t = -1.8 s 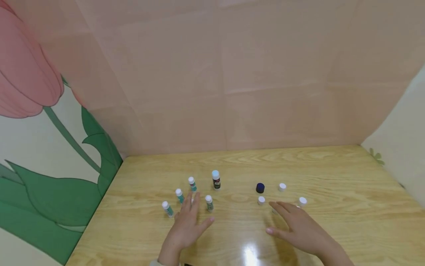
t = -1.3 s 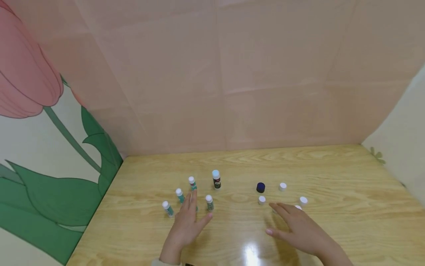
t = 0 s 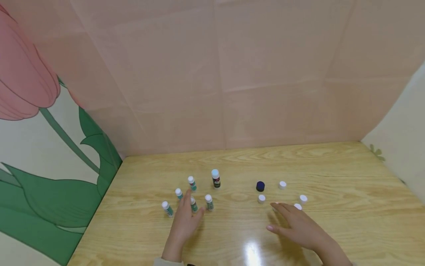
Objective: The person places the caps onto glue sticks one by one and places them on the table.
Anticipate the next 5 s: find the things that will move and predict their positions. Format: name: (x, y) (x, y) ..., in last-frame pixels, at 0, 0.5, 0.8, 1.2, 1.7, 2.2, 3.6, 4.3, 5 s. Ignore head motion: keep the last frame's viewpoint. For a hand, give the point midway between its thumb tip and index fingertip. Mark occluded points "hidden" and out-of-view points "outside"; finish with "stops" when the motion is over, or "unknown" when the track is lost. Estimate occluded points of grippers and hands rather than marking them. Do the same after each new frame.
teal and white glue stick: (194, 205) (194, 205) (194, 205) (193, 206) (194, 208) (195, 209) (196, 211) (198, 213) (198, 216)
white glue stick cap: (275, 209) (275, 209) (275, 209) (275, 209) (275, 209) (275, 209) (278, 215) stops
left hand: (208, 197) (207, 198) (206, 200) (206, 202) (206, 204) (207, 205) (211, 209) stops

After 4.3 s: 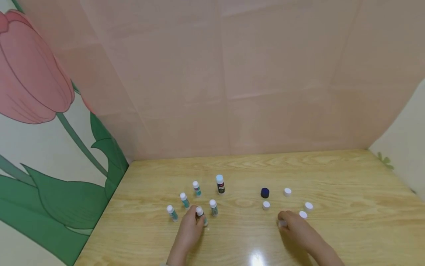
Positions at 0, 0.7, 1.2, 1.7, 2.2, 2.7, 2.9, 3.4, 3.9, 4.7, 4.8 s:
teal and white glue stick: (202, 216) (202, 219) (204, 220) (206, 220) (209, 223) (212, 225) (213, 226) (215, 226) (217, 227) stops
white glue stick cap: (282, 223) (284, 224) (282, 226) (280, 224) (278, 222) (275, 221) (274, 221) (270, 221) (265, 222) stops
left hand: (215, 214) (216, 215) (217, 214) (221, 214) (222, 216) (226, 219) (226, 221) (229, 224) (231, 225) stops
right hand: (290, 225) (291, 226) (291, 225) (290, 222) (290, 222) (287, 222) (285, 221) (281, 221) (277, 221) stops

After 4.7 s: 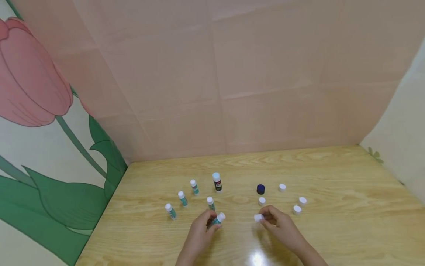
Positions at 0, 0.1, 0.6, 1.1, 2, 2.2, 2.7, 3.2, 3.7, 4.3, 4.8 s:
teal and white glue stick: (216, 222) (217, 222) (217, 222) (218, 223) (219, 224) (220, 224) (221, 224) (222, 225) (223, 226) (224, 227) (226, 229)
white glue stick cap: (258, 217) (258, 218) (257, 217) (255, 218) (254, 220) (253, 220) (251, 221) stops
left hand: (231, 220) (232, 220) (233, 220) (234, 222) (236, 224) (236, 224) (237, 223) (238, 225) (239, 227) stops
right hand: (269, 217) (270, 217) (268, 218) (267, 219) (266, 221) (265, 221) (263, 221) (263, 222) stops

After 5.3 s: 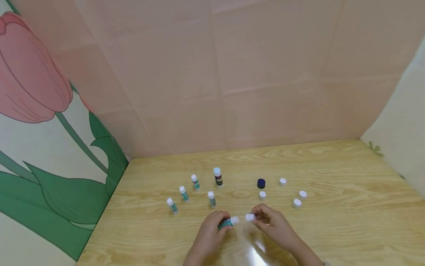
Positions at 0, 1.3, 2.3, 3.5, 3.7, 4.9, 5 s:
white glue stick cap: (250, 217) (248, 218) (246, 220) (244, 222) stops

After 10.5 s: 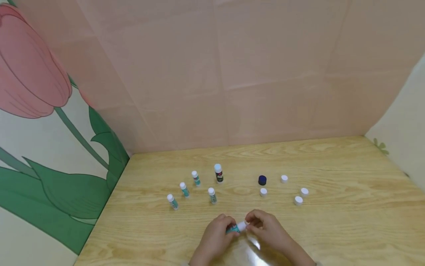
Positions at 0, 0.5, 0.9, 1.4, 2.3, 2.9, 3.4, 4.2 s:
right hand: (256, 223) (260, 221) (263, 220) (267, 219) (274, 215) (281, 214) (283, 213) (287, 212)

